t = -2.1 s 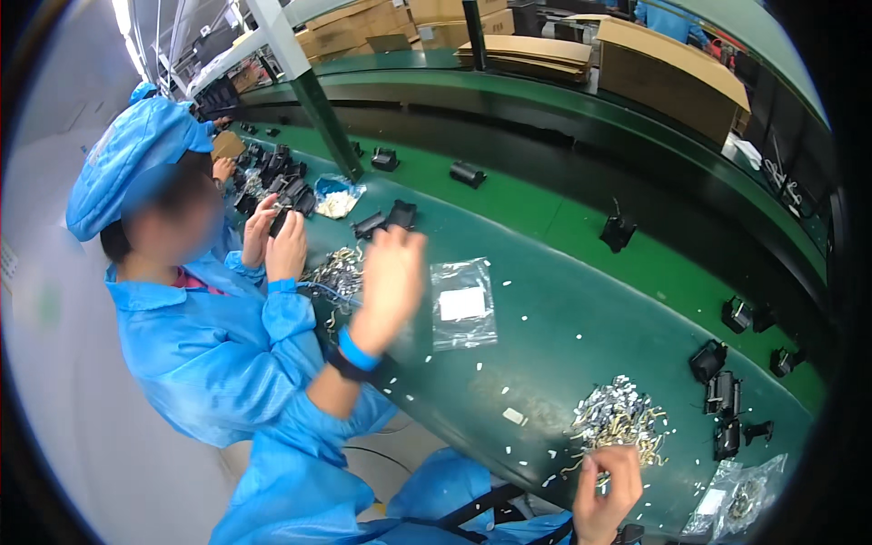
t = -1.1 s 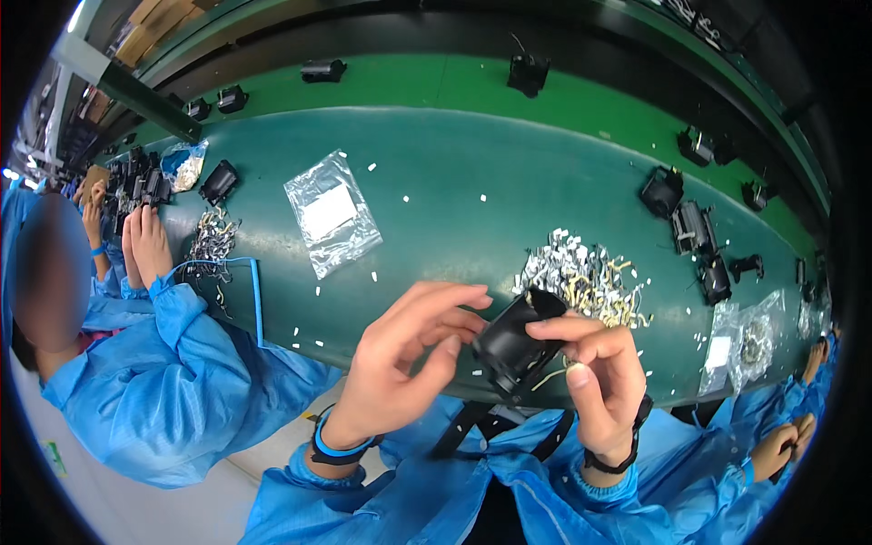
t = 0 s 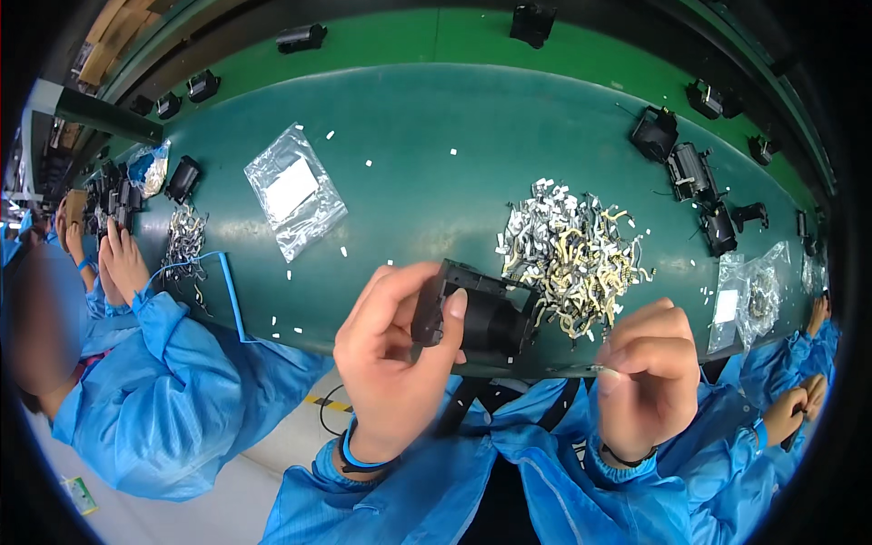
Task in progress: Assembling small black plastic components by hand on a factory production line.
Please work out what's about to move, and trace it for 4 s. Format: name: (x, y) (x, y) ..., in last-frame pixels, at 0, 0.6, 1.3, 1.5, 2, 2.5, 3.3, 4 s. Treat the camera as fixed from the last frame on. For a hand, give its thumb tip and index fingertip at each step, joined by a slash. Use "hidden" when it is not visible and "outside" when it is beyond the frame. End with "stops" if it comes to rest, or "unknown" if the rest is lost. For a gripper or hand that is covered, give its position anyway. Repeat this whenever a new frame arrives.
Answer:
black plastic housing: (474, 313) (479, 315) (473, 311) (472, 309) (453, 300) (447, 298) (462, 329) (488, 342)
yellow flex cable: (579, 369) (546, 338) (531, 329) (530, 320) (519, 318) (509, 320) (512, 336) (517, 336)
left hand: (458, 302)/(438, 269) (456, 310)/(443, 278) (457, 301)/(441, 272) (454, 300)/(437, 274) (435, 296)/(415, 272) (439, 301)/(416, 271) (465, 309)/(447, 290) (511, 370)/(443, 301)
right hand: (589, 367)/(619, 357) (539, 344)/(565, 333) (535, 336)/(552, 328) (535, 324)/(548, 317) (530, 338)/(536, 328) (527, 333)/(532, 321) (511, 344)/(522, 338) (519, 347)/(526, 318)

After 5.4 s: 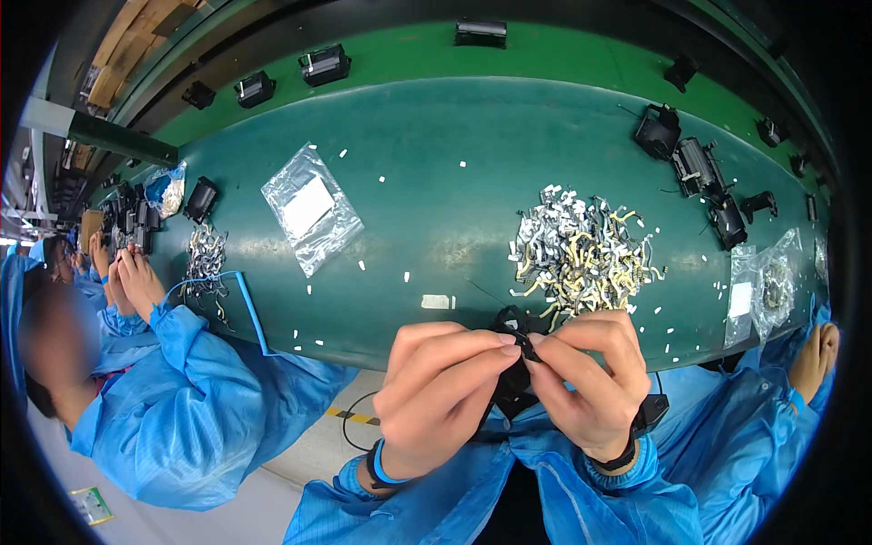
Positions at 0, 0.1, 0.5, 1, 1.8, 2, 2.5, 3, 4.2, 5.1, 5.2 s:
black plastic housing: (515, 361) (514, 364) (512, 372) (510, 375) (512, 379) (510, 382) (510, 382) (512, 384) (531, 361) (521, 338) (520, 336)
yellow flex cable: (525, 346) (527, 349) (521, 355) (522, 356) (527, 363) (526, 363) (526, 364) (527, 368) (542, 366) (537, 355) (536, 354)
left hand: (499, 356)/(503, 348) (503, 354)/(503, 341) (502, 356)/(508, 325) (508, 357)/(515, 335) (507, 370)/(512, 342) (502, 362)/(503, 342) (510, 369)/(518, 342) (505, 368)/(515, 349) (512, 387)/(518, 358) (510, 377)/(502, 347) (510, 376)/(503, 346)
right hand: (533, 361)/(538, 341) (531, 363)/(539, 342) (525, 366)/(534, 348) (526, 374)/(531, 353) (533, 374)/(541, 354) (530, 372)/(536, 354) (533, 372)/(540, 357) (537, 371)/(543, 357) (530, 385)/(557, 350) (553, 357)/(566, 346) (552, 357)/(566, 346)

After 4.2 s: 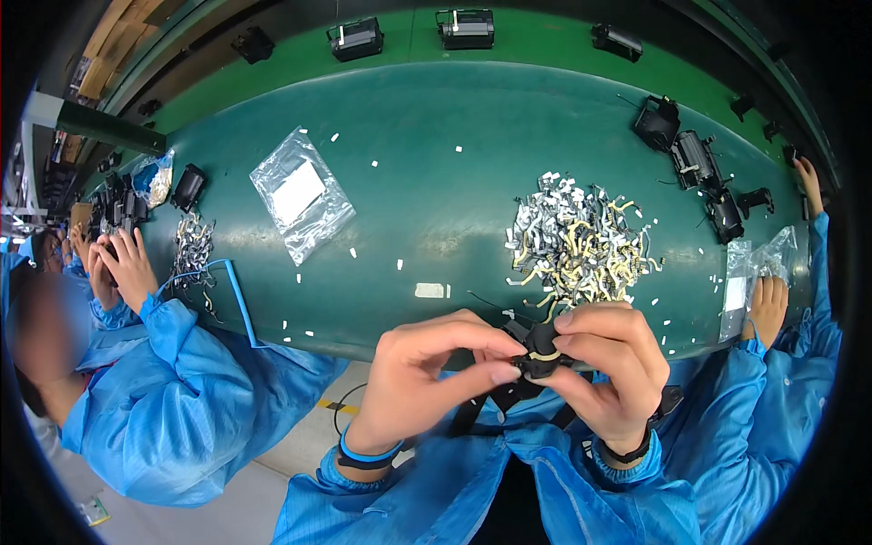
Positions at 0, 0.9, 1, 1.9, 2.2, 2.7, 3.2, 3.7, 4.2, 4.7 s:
black plastic housing: (531, 352) (519, 330) (518, 328) (517, 324) (526, 324) (526, 331) (534, 345) (492, 302) (494, 308) (489, 314)
yellow flex cable: (542, 357) (537, 346) (536, 345) (540, 316) (543, 315) (548, 317) (577, 344) (529, 366) hidden hidden
left hand: (511, 379)/(518, 349) (509, 369)/(501, 338) (509, 368)/(502, 337) (487, 347)/(490, 326) (493, 343)/(500, 327) (494, 346)/(499, 330) (508, 381)/(508, 370) (489, 383)/(502, 363) (483, 384)/(496, 356) (487, 370)/(494, 349)
right hand: (530, 377)/(559, 341) (553, 348)/(567, 337) (552, 348)/(567, 337) (530, 348)/(542, 292) (549, 330)/(552, 291) (553, 333)/(552, 295) (558, 338)/(554, 298) (530, 370)/(550, 347) (542, 359)/(545, 350) (534, 367)/(528, 350)

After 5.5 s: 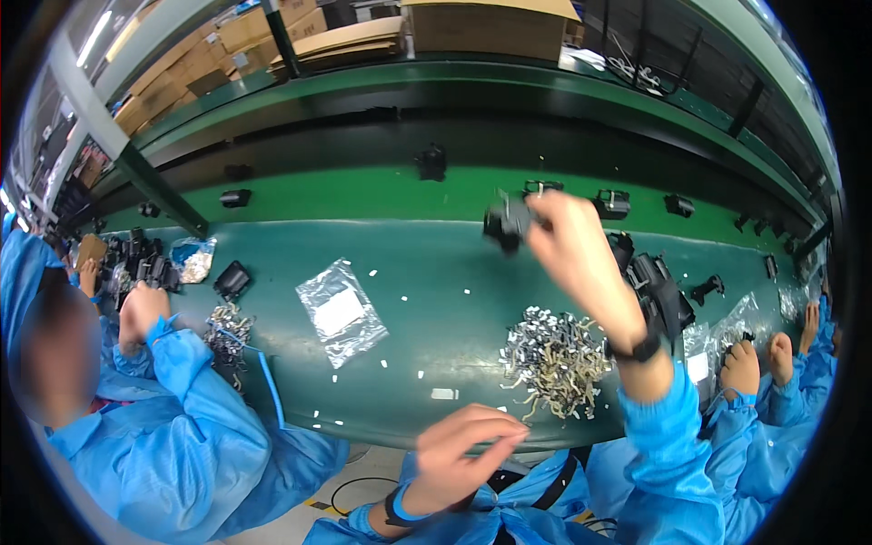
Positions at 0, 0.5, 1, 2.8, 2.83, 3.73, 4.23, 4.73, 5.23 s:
black plastic housing: (510, 222) (594, 202) stops
yellow flex cable: hidden hidden hidden (566, 388) (562, 391) (547, 387) (540, 394) (547, 395) (561, 377)
left hand: (515, 433)/(514, 424) (485, 449)/(481, 446) (443, 410)/(439, 405) (529, 383)/(532, 367) (532, 386)/(535, 369) (530, 403)/(533, 387) (517, 409)/(521, 381) (533, 398)/(534, 384) (411, 255)/(393, 233)
right hand: (535, 222)/(534, 216) (525, 185)/(524, 170) (552, 344)/(557, 331) (579, 377)/(585, 375) (574, 383)/(581, 380) (548, 402)/(555, 391) (550, 402)/(547, 396) (557, 397)/(559, 388) (574, 371)/(579, 372)

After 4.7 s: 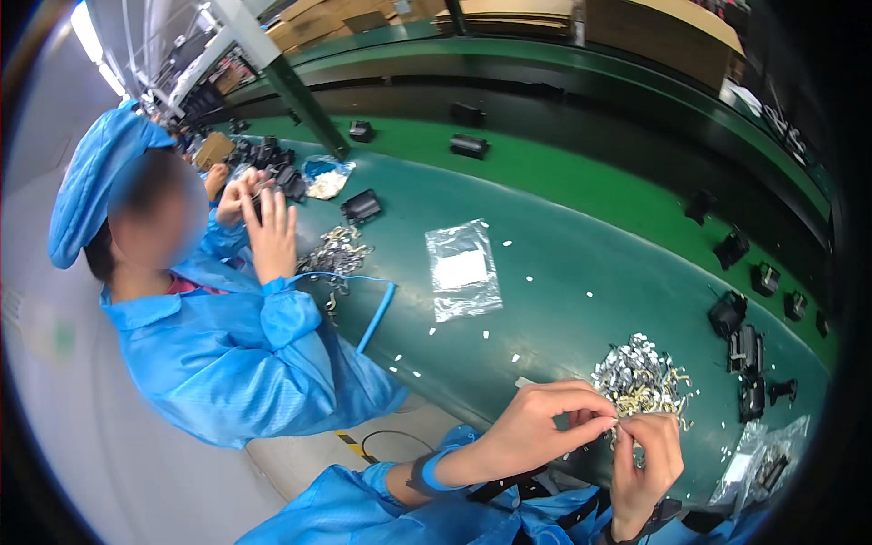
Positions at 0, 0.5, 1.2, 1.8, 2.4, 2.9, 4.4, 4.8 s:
black plastic housing: (469, 146) (469, 146) (619, 196) (613, 384) (585, 414) (592, 439) (601, 409) (605, 406)
yellow flex cable: (617, 425) (636, 413) (651, 424) (684, 433) (680, 445) (667, 443) (635, 442) (625, 432)
left hand: (605, 422)/(612, 408) (549, 237)/(537, 209) (573, 203)/(601, 183) (569, 430)/(595, 341) (539, 403)/(591, 373) (568, 489)/(585, 407) (580, 412)/(607, 399) (586, 413)/(612, 400)
right hand: (623, 431)/(631, 423) (650, 412)/(654, 415) (665, 425)/(668, 426) (689, 439)/(699, 431) (692, 452)/(704, 442) (682, 450)/(695, 440) (636, 460)/(651, 439) (631, 441)/(643, 429)

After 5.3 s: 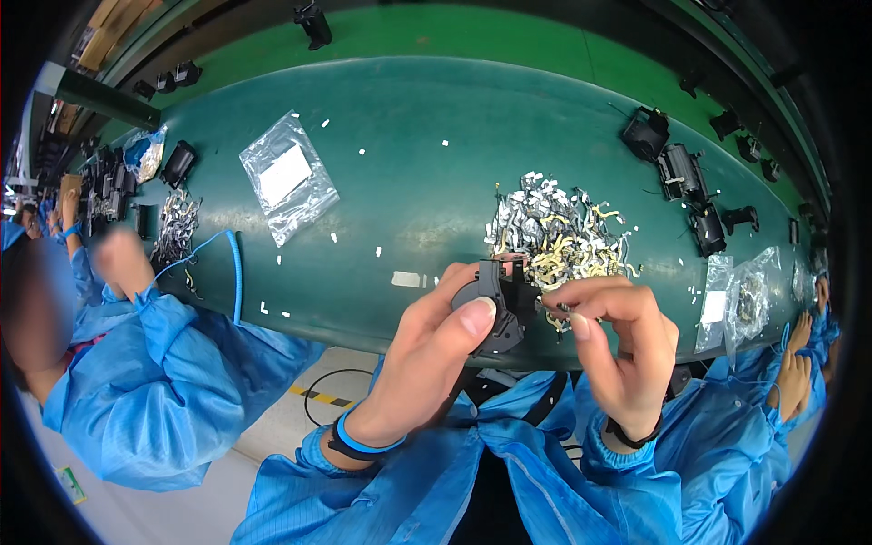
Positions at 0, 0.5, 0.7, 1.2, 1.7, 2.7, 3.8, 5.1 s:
black plastic housing: (492, 308) (478, 298) (472, 296) (479, 310) (478, 306) (462, 308) (511, 344) (493, 388)
yellow flex cable: (559, 313) (545, 315) (547, 318) (545, 307) (543, 304) (517, 300) (548, 322) (514, 356)
left hand: (474, 295)/(513, 263) (435, 282)/(499, 263) (427, 280)/(495, 259) (457, 303)/(497, 263) (450, 299)/(494, 261) (376, 293)/(483, 258) (476, 360)/(412, 304) (488, 355)/(508, 332)
right hand: (565, 322)/(579, 311) (552, 322)/(563, 310) (556, 320)/(568, 310) (558, 308)/(569, 300) (557, 307)/(570, 298) (521, 321)/(519, 317) (545, 332)/(564, 308) (531, 366)/(530, 349)

